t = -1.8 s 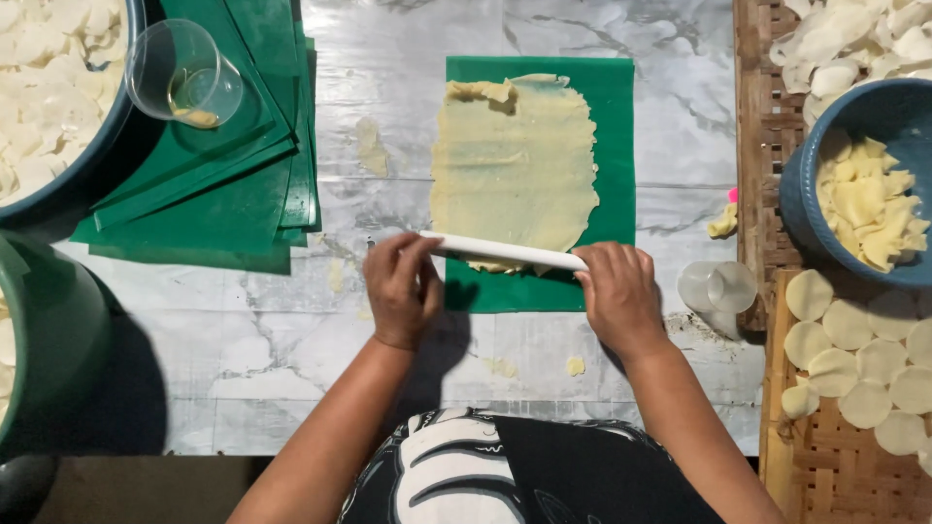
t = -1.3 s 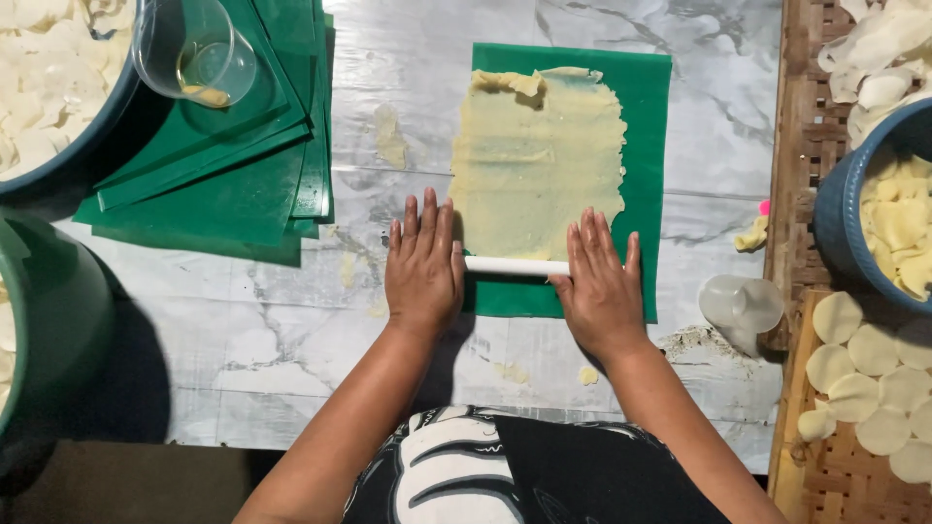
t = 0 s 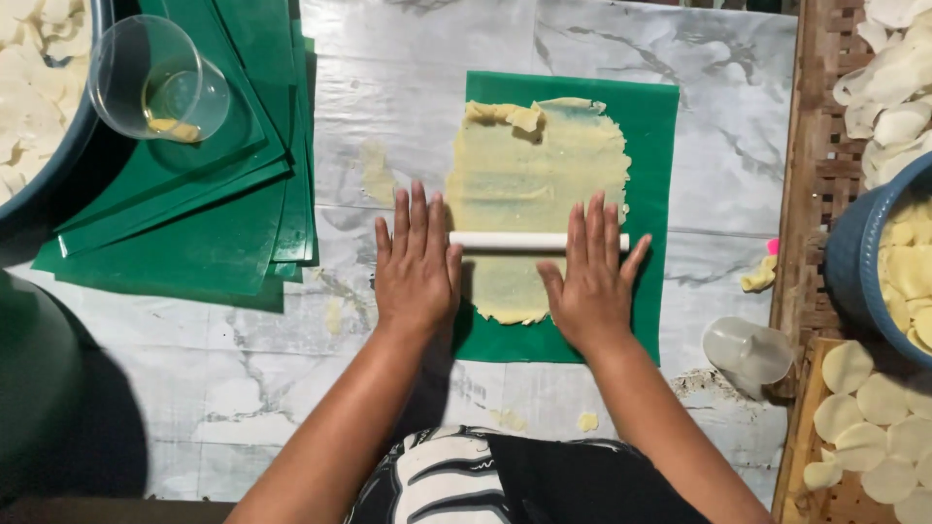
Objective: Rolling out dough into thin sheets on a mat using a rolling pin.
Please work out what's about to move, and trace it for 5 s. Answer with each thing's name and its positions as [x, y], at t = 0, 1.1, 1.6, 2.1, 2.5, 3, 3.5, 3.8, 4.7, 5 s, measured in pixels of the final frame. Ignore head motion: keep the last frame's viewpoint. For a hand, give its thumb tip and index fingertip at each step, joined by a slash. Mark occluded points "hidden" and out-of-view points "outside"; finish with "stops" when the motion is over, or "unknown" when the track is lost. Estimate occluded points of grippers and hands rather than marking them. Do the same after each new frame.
white rolling pin: [510, 242] [508, 117] [500, 163] [511, 99] [509, 114] [509, 108] stops
left hand: [456, 245]/[435, 194] [453, 19]/outside [451, 134]/[434, 85] [456, 60]/[439, 3] [456, 89]/[437, 34] [458, 89]/[438, 40] [455, 65]/[430, 9] [453, 76]/[432, 24] [448, 74]/[426, 22] [439, 48]/outside
right hand: [538, 262]/[577, 206] [543, 29]/outside [541, 174]/[546, 138] [543, 109]/[574, 53] [536, 135]/[574, 76] [535, 117]/[573, 63] [532, 97]/[570, 42] [526, 118]/[568, 62] [553, 79]/[582, 45] [563, 59]/[596, 6]

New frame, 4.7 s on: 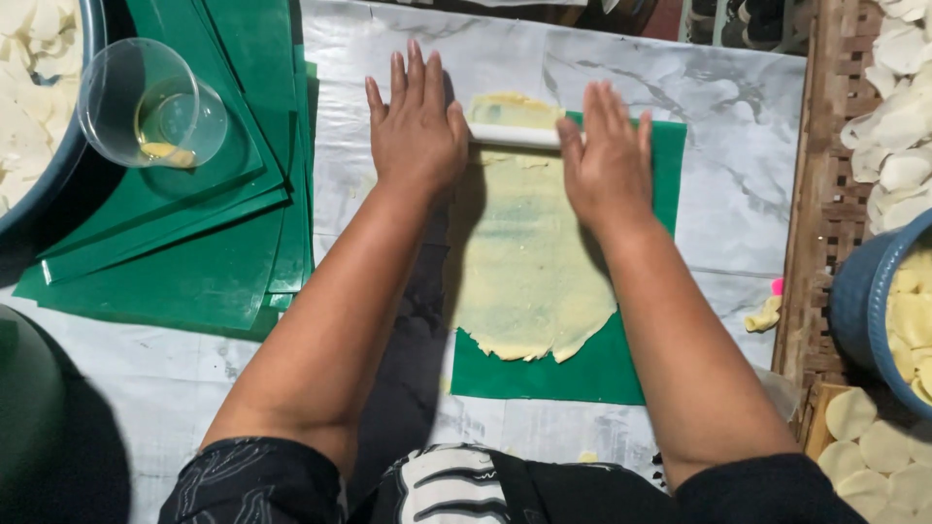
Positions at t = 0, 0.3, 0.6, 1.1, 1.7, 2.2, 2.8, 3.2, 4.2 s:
white rolling pin: [511, 135] [512, 135] [503, 166] [510, 176] [502, 220] [503, 242] [509, 274] [505, 265] [504, 304]
left hand: [454, 106]/[433, 52] [446, 79]/[415, 21] [443, 142]/[416, 90] [453, 80]/[416, 26] [444, 205]/[418, 149] [440, 203]/[421, 139] [450, 203]/[423, 147] [446, 195]/[423, 136] [447, 223]/[420, 170]
right hand: [563, 119]/[592, 82] [571, 95]/[607, 43] [558, 167]/[592, 119] [575, 103]/[614, 59] [554, 206]/[584, 163] [558, 195]/[590, 149] [556, 210]/[586, 164] [546, 208]/[578, 158] [551, 238]/[578, 189]

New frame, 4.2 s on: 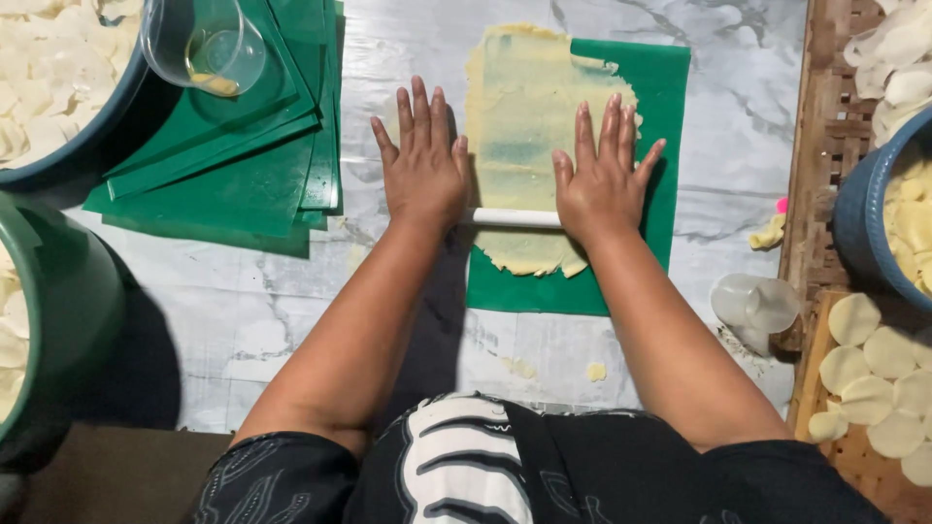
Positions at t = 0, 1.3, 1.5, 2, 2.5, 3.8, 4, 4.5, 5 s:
white rolling pin: [514, 218] [562, 187] [569, 145] [575, 98] [565, 71] [558, 151] [569, 131] [565, 50] [553, 124]
left hand: [461, 139]/[436, 89] [523, 202]/[500, 150] [533, 113]/[509, 68] [520, 27]/outside [521, 23]/outside [497, 154]/[507, 131] [499, 116]/[506, 91] outside [478, 122]/[485, 100]
right hand: [557, 152]/[584, 105] [583, 215]/[624, 165] [605, 125]/[639, 81] [644, 21]/outside [611, 19]/outside [575, 161]/[593, 121] [551, 145]/[589, 91] outside [578, 143]/[573, 109]

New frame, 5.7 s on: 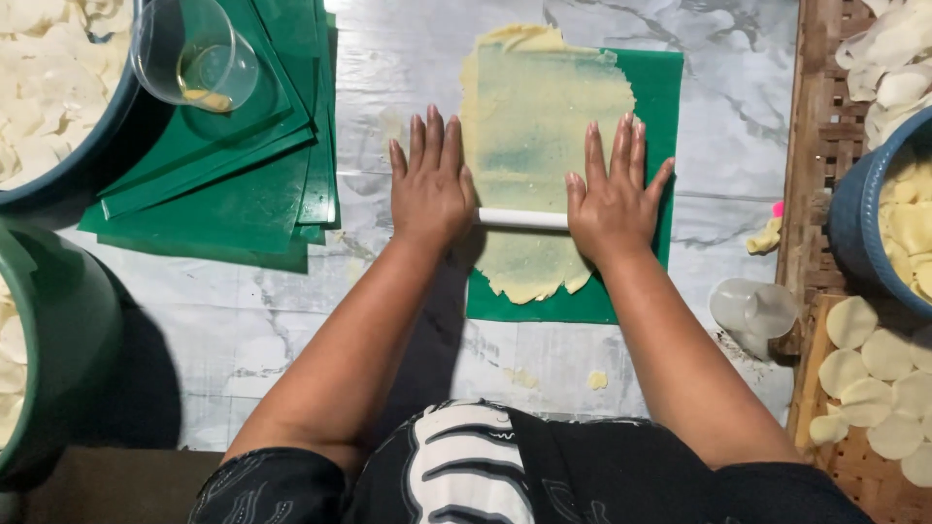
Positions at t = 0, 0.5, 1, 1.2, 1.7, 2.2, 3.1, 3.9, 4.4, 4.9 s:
white rolling pin: [529, 220] [527, 243] [529, 275] [528, 290] [530, 340] [527, 355] [529, 357] [528, 358] [530, 338] [530, 338]
small lump of yellow dough: hidden hidden hidden hidden hidden hidden outside [647, 234] [674, 269] [673, 249]
small translucent plastic cup: [753, 309] [753, 309] [753, 309] [753, 309] [753, 309] [753, 309] [753, 309] [753, 309] [753, 307] [875, 53]
left hand: [469, 170]/[455, 121] [477, 160]/[449, 107] [477, 252]/[466, 203] [480, 284]/[472, 237] [476, 352]/[478, 325] [535, 355]/[536, 316] [533, 352]/[539, 316] [537, 358]/[536, 314] [675, 284]/[667, 212] [654, 246]/[697, 202]
right hand: [571, 175]/[593, 128] [601, 168]/[633, 121] [585, 252]/[594, 208] [585, 283]/[591, 239] [583, 368]/[591, 329] [882, 285]/[883, 282] outside [635, 264]/[651, 263] [722, 330]/[739, 333] [873, 82]/[872, 75]

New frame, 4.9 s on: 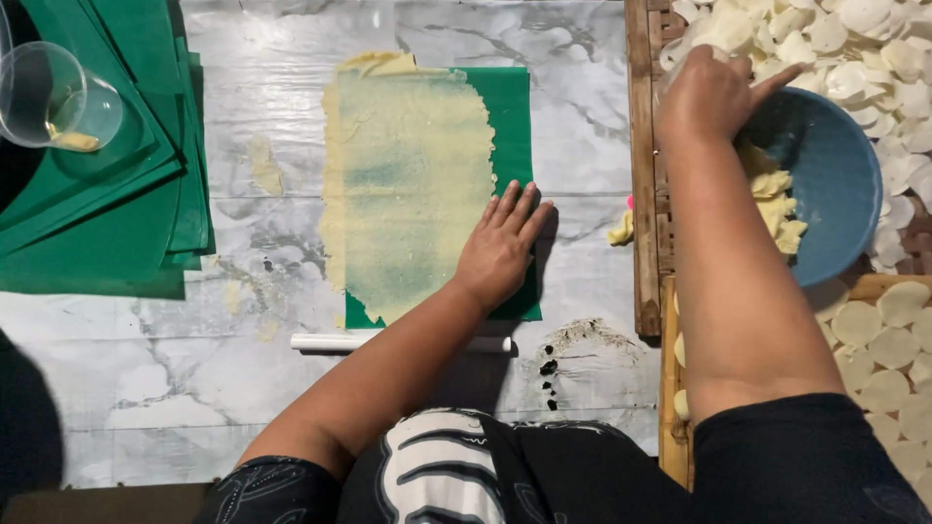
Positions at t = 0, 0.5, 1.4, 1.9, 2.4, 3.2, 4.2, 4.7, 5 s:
white rolling pin: [402, 344] [402, 344] [398, 372] [478, 256] [480, 222] [474, 225] [476, 245] [472, 232] [472, 264]
small lump of yellow dough: [509, 246] [503, 227] [498, 231] [496, 224] stops
small translucent plastic cup: [687, 58] [699, 89] stops
left hand: [521, 246]/[549, 202] [442, 261]/[433, 241] [415, 366]/[418, 354] [502, 268]/[495, 244] [449, 183]/[428, 135] [451, 180]/[429, 135] [436, 214]/[417, 172] [433, 188]/[412, 146] [443, 261]/[435, 219]
right hand: [690, 83]/[689, 77] [494, 301]/[494, 289] [496, 235]/[505, 227] [514, 242]/[538, 253] [506, 184]/[525, 140] [504, 203]/[535, 161] [505, 233]/[529, 189] [501, 197]/[520, 152] [511, 278]/[511, 250]

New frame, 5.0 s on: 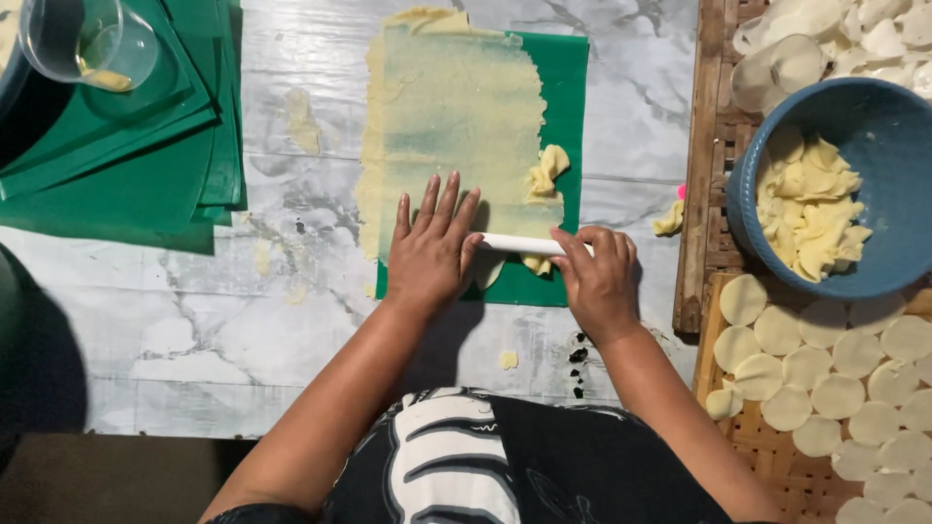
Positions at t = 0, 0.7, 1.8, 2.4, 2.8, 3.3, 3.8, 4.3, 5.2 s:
white rolling pin: [513, 243] [509, 245] [509, 243] [513, 248] [509, 257] [531, 182] [525, 172] [523, 181] [530, 190]
left hand: [484, 238]/[478, 192] [466, 202]/[453, 155] [467, 211]/[454, 164] [487, 247]/[476, 199] [487, 269]/[486, 220] [498, 190]/[492, 145] [495, 138]/[476, 95] [495, 149]/[473, 104] [496, 166]/[479, 121]
right hand: [551, 260]/[554, 231] [541, 232]/[572, 185] [553, 235]/[575, 192] [540, 165]/[579, 152] [557, 155]/[561, 141] [552, 191]/[570, 143] [546, 148]/[582, 104] [551, 155]/[584, 110] [547, 209]/[569, 168]

